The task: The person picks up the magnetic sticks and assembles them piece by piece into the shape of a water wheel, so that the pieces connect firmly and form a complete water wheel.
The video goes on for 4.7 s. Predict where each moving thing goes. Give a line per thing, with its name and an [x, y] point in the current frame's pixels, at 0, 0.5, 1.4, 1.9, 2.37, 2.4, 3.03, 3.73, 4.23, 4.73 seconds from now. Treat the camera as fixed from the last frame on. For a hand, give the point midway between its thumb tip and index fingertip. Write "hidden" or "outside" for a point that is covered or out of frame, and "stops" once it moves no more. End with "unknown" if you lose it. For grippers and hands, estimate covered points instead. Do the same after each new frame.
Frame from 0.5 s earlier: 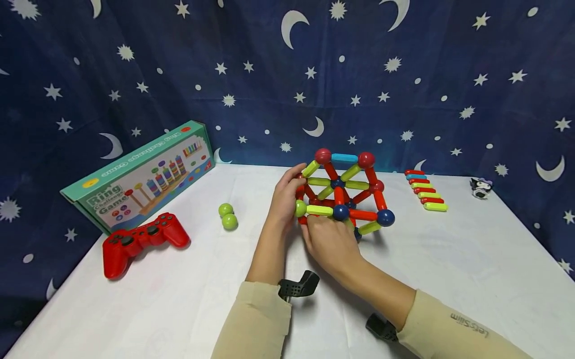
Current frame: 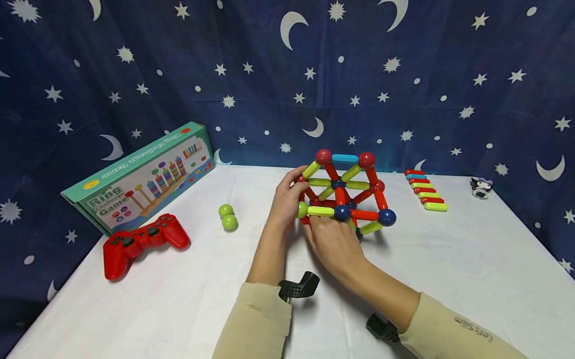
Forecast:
lime green magnetic stick: [436, 206] [436, 206] [434, 208] [433, 209] [410, 197] [408, 195] [333, 238] [328, 234] [328, 233] [336, 235]
left hand: [309, 174] [309, 174] [309, 175] [309, 175] [298, 175] [296, 178] [321, 232] stops
right hand: [311, 232] [314, 232] [421, 186] [442, 215] [411, 201] [408, 201] [337, 245] [339, 240] [340, 241] [364, 260]

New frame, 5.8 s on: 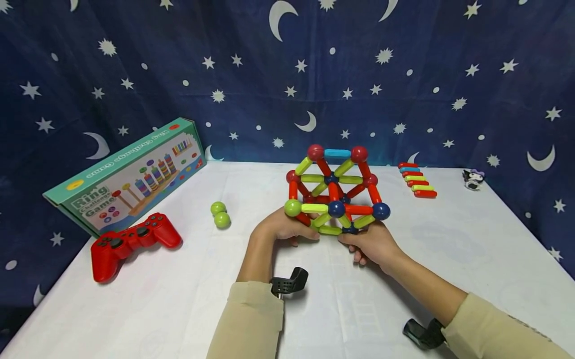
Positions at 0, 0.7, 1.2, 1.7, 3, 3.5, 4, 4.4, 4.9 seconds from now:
red magnetic stick: [425, 193] [425, 193] [425, 193] [425, 193] [424, 201] [429, 205] [407, 186] [353, 183] [325, 198]
left hand: [321, 231] [320, 229] [320, 229] [315, 229] [295, 175] stops
right hand: [344, 238] [341, 240] [341, 236] [361, 247] [432, 206] [442, 208] [410, 192] [355, 187] [329, 202]

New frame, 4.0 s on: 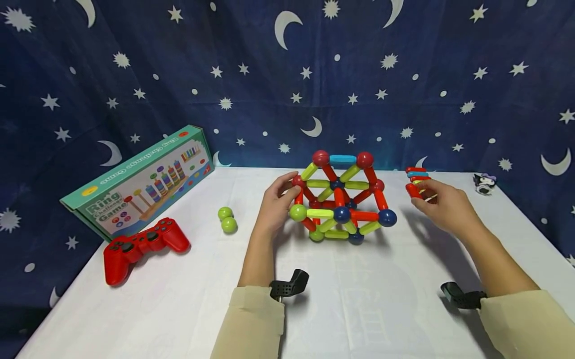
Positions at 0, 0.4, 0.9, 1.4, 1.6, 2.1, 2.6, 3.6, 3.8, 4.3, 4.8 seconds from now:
red magnetic stick: [414, 190] [358, 188] [330, 202] stops
lime green magnetic stick: [430, 193] [430, 193] [430, 193] [432, 192] [432, 192] [425, 203] [398, 184] [357, 202] stops
left hand: [300, 180] [300, 180] [301, 180] [300, 180] [301, 181] [301, 180] [300, 180] [292, 182] [276, 183] [237, 219] [227, 232]
right hand: [417, 196] [360, 192] [334, 207] [407, 174] [432, 191] [431, 205] [392, 184] [354, 202] [358, 201] stops

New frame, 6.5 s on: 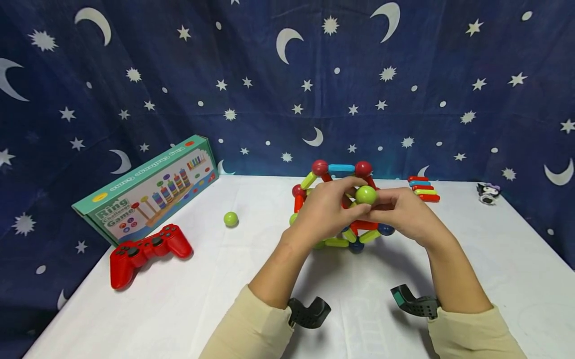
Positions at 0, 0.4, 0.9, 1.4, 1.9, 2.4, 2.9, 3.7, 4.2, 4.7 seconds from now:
red magnetic stick: [429, 197] [429, 197] [429, 197] [426, 203] [410, 193] [380, 207] [380, 211] stops
lime green magnetic stick: [426, 192] [426, 192] [426, 192] [426, 192] [426, 192] [426, 192] [426, 192] [424, 193] [424, 193] [418, 203]
left hand: [372, 199] [372, 197] [369, 197] [370, 197] [370, 197] [371, 197] [376, 200] [350, 201] [300, 184] [235, 195]
right hand: [362, 211] [374, 199] [441, 203] [434, 205] [411, 201] [380, 212] [378, 214] [413, 198] [432, 198] [423, 206]

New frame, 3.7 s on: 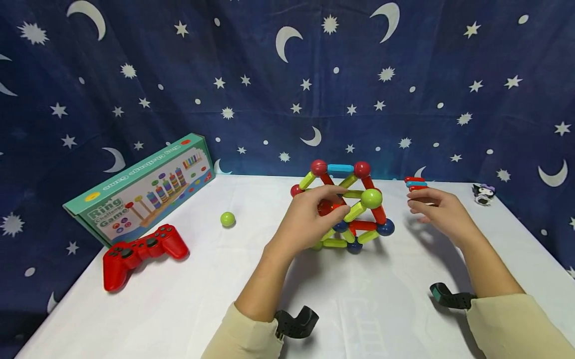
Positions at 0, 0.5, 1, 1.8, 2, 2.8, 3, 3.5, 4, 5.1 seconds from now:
lime green magnetic stick: [422, 193] [421, 194] [415, 203] [395, 159] [375, 157] [306, 203] [304, 208] [304, 210] [305, 212] hidden
lime green magnetic ball: [228, 219] [228, 219] [234, 220] [241, 221] [250, 223] [254, 226] [254, 224] [279, 189] [311, 190] [321, 197]
left hand: [350, 201] [300, 184] [233, 195] [244, 217] [254, 220] [260, 224] [260, 220] [286, 186] [318, 189] [324, 199]
right hand: [411, 199] [429, 199] [420, 207] [391, 161] [370, 159] [303, 207] [302, 215] [310, 211] [328, 206] [356, 184]

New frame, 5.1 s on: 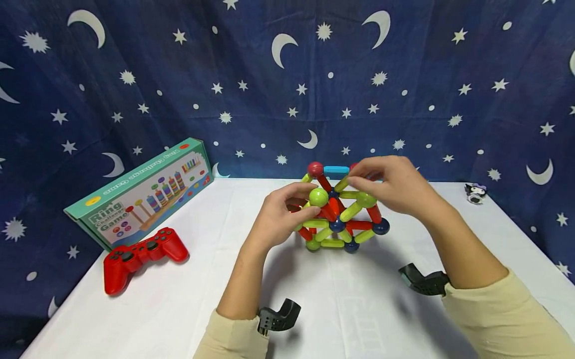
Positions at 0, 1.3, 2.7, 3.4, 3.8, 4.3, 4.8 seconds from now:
red magnetic stick: hidden [412, 193] [345, 166] [317, 185] stops
left hand: [321, 199] [313, 209] [313, 211] [319, 209] stops
right hand: [352, 184] [421, 198] [343, 164] [313, 177] [313, 181] [331, 161] [393, 170]

